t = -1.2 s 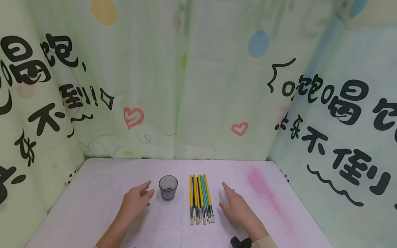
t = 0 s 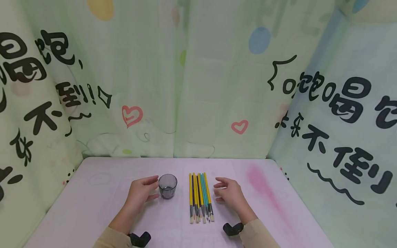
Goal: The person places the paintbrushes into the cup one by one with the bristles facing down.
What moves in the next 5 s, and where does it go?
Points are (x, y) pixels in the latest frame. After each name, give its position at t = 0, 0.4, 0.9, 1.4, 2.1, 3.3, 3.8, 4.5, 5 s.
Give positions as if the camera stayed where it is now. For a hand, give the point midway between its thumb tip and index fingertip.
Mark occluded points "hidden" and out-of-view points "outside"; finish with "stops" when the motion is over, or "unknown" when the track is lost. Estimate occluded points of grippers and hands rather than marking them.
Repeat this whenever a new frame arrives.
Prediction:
yellow paintbrush: (209, 196) (209, 196) (209, 196) (209, 196) (210, 196) (202, 179) (194, 170) (180, 160) (174, 156)
right hand: (219, 182) (216, 182) (213, 183) (212, 184) (213, 184) (206, 168) (199, 159) (186, 150) (181, 147)

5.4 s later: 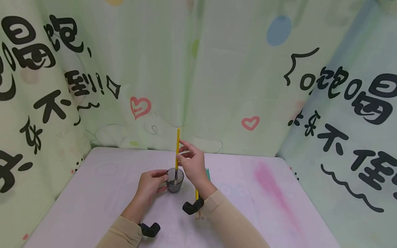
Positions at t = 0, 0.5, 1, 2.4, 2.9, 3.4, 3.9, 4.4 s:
yellow paintbrush: (177, 156) (176, 155) (172, 162) (169, 163) stops
right hand: (184, 146) (183, 146) (178, 152) (182, 154) (190, 154) (200, 158) (208, 162) (216, 169)

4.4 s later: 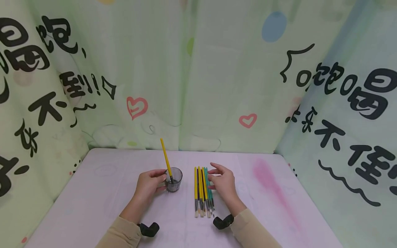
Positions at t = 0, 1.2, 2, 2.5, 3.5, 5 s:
thin teal paintbrush: (210, 192) (210, 192) (212, 191) (216, 190) (217, 189) (218, 186)
right hand: (215, 167) (215, 178) (217, 179) (220, 179) stops

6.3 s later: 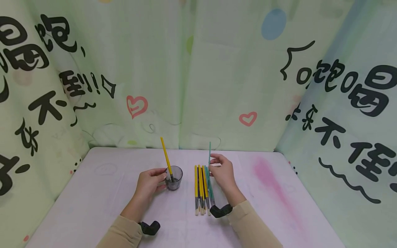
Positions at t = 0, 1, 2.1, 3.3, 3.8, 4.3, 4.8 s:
thin teal paintbrush: (209, 167) (196, 154) (181, 154) (176, 162) (170, 163) stops
right hand: (215, 158) (202, 147) (187, 148) (181, 157) (180, 159) (185, 158) (194, 158)

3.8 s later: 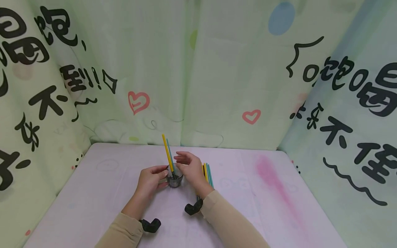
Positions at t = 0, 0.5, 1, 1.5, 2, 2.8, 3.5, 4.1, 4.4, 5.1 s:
teal paintbrush: (212, 181) (212, 181) (212, 181) (212, 181) (212, 181) (212, 181) (217, 190) (219, 188) (219, 187) (216, 181)
right hand: (182, 157) (187, 156) (195, 156) (203, 158) (212, 162) (217, 171) (219, 175) (220, 175) (218, 175) (216, 166)

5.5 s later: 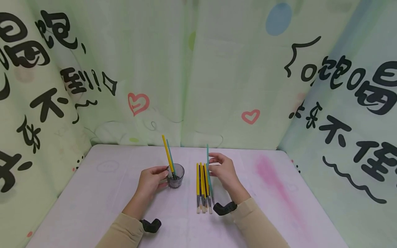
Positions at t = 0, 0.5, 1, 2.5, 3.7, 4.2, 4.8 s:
teal paintbrush: (208, 171) (203, 162) (196, 155) (182, 158) (173, 159) stops
right hand: (213, 159) (209, 151) (204, 143) (189, 147) (186, 153) (193, 155) (202, 158)

